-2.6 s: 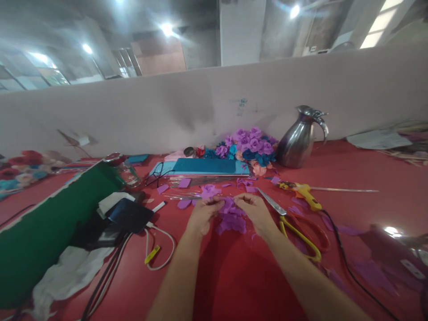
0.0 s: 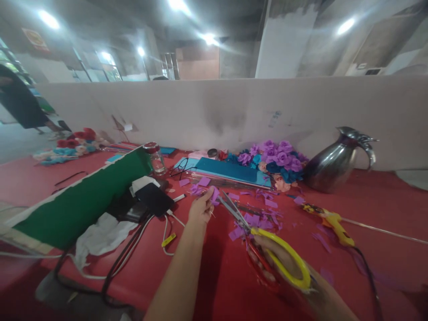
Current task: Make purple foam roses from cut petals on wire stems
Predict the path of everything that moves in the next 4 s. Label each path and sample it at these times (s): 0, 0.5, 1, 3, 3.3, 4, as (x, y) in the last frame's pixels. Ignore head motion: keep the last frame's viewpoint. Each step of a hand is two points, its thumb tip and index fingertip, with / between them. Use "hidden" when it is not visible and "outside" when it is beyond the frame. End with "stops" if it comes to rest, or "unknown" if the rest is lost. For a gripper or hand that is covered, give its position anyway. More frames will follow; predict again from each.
scissors with yellow and red handles: (259, 243) (261, 240) hidden (267, 239) (283, 236) (302, 254)
purple foam petal: (215, 194) (216, 194) (221, 191) (225, 195) (224, 195) (234, 202)
left hand: (215, 187)/(207, 197) (216, 187)/(210, 195) (226, 192)/(218, 196) (228, 203)/(223, 197) (230, 198)/(224, 198) (235, 209)/(224, 205)
right hand: (282, 258)/(258, 243) (256, 234)/(253, 250) unknown

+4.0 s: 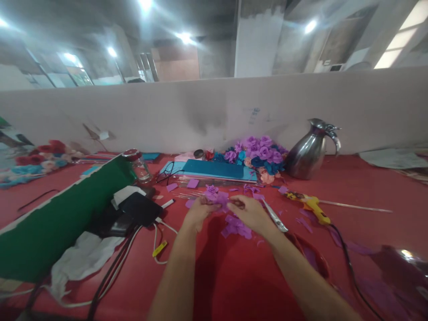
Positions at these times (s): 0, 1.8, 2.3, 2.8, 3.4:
purple foam petal: (223, 201) hidden hidden hidden (236, 198)
left hand: (224, 207)/(214, 205) (187, 197)/(182, 199) (191, 199)/(183, 202) unknown
right hand: (232, 205)/(228, 203) (218, 203)/(216, 202) (220, 202)/(217, 202) (217, 196)/(214, 196) (238, 201)/(240, 203)

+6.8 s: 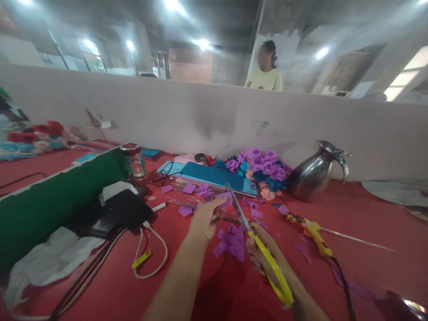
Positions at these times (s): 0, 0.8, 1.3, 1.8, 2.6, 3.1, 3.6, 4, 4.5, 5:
scissors with yellow and red handles: hidden (257, 246) (258, 244) (288, 261) (295, 277) stops
yellow hot glue gun: (312, 230) (312, 230) (312, 230) (312, 230) (312, 230) (312, 230) (314, 225) (289, 227) (237, 244) (231, 245)
purple foam petal: (225, 200) (220, 198) (218, 195) (231, 202) (245, 220) (248, 227) (212, 226) (203, 238) stops
left hand: (228, 198)/(216, 204) (223, 196)/(209, 200) (222, 195)/(208, 201) (235, 201)/(222, 206) (249, 219)/(240, 219) (252, 222)/(244, 220) (211, 223)/(202, 221) (206, 233)/(194, 234) (203, 237)/(201, 235) unknown

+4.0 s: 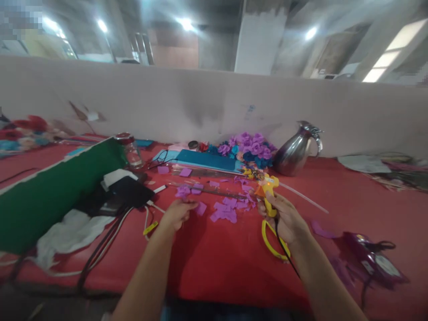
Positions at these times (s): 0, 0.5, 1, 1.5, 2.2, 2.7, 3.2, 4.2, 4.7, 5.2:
yellow hot glue gun: (267, 187) (228, 209) (224, 211) (226, 209) (226, 208) (228, 210) (228, 205) (226, 210) (246, 199) (283, 191)
purple foam rose on wire stem: (183, 191) (183, 191) (183, 191) (183, 191) (183, 191) (183, 191) (183, 191) (183, 191) (183, 191) (197, 183)
purple foam petal: (201, 209) (201, 212) (201, 211) (200, 209) (201, 209) (202, 211) (201, 210) (202, 210) (201, 212) (215, 201)
right hand: (264, 195)/(263, 198) (228, 219)/(226, 211) (227, 220)/(225, 217) (228, 217)/(227, 212) (228, 217)/(228, 213) (231, 219)/(230, 215) (230, 214)/(229, 210) (229, 220)/(229, 214) (247, 208)/(245, 207) (282, 189)/(284, 197)

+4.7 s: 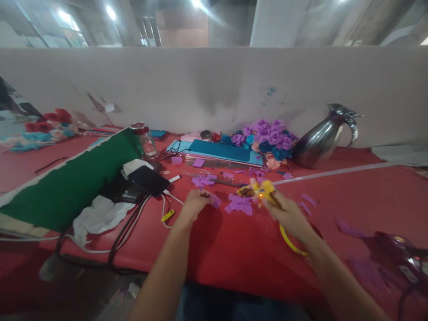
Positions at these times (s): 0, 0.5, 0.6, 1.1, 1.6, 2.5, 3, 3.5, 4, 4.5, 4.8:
yellow hot glue gun: (263, 191) (304, 184) stops
purple foam rose on wire stem: (200, 180) (210, 173) (218, 173) (234, 177) (227, 169) (238, 173) (240, 174) (238, 175) (236, 174) (237, 177) (238, 179)
purple foam petal: (215, 202) (230, 191) (234, 190) (249, 183) (252, 174) (255, 174) (256, 176) hidden hidden hidden hidden
left hand: (214, 200)/(213, 198) (228, 189)/(227, 181) (233, 187)/(231, 180) (245, 181)/(239, 171) (236, 175)/(229, 177) (243, 182)/(240, 184) (246, 183)/(244, 183) (245, 183)/(240, 178) (243, 181)/(238, 178) (244, 184)/(238, 172) (246, 184)/(240, 177)
right hand: (264, 200)/(261, 199) (303, 182)/(304, 190) (292, 180)/(291, 179) (253, 180)/(245, 181) (258, 171)/(256, 175) (259, 172)/(255, 175) (260, 171)/(256, 178) (254, 172)/(250, 174) (251, 179)/(249, 176) (245, 183)/(241, 180) (245, 182)/(239, 180)

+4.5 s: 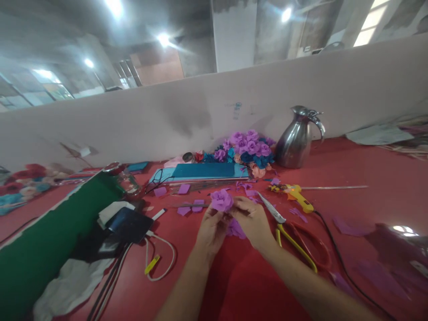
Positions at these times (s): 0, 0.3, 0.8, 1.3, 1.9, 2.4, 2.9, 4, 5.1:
purple foam rose on wire stem: (222, 201) (223, 203) (218, 216) (221, 211) (229, 204) (229, 207) (223, 201) (220, 204) (220, 209)
left hand: (227, 211)/(221, 196) (229, 211)/(223, 203) (226, 213)/(223, 210) (229, 217)/(225, 209) (231, 215)/(226, 208) (230, 216)/(226, 206) (228, 214)/(225, 206) (227, 210)/(223, 203) (225, 213)/(220, 200)
right hand: (228, 209)/(222, 207) (228, 209)/(221, 208) (225, 220)/(217, 218) (225, 218)/(218, 214) (228, 211)/(222, 210) (233, 212)/(224, 211) (229, 206)/(226, 213) (228, 208)/(226, 212) (228, 212)/(224, 212)

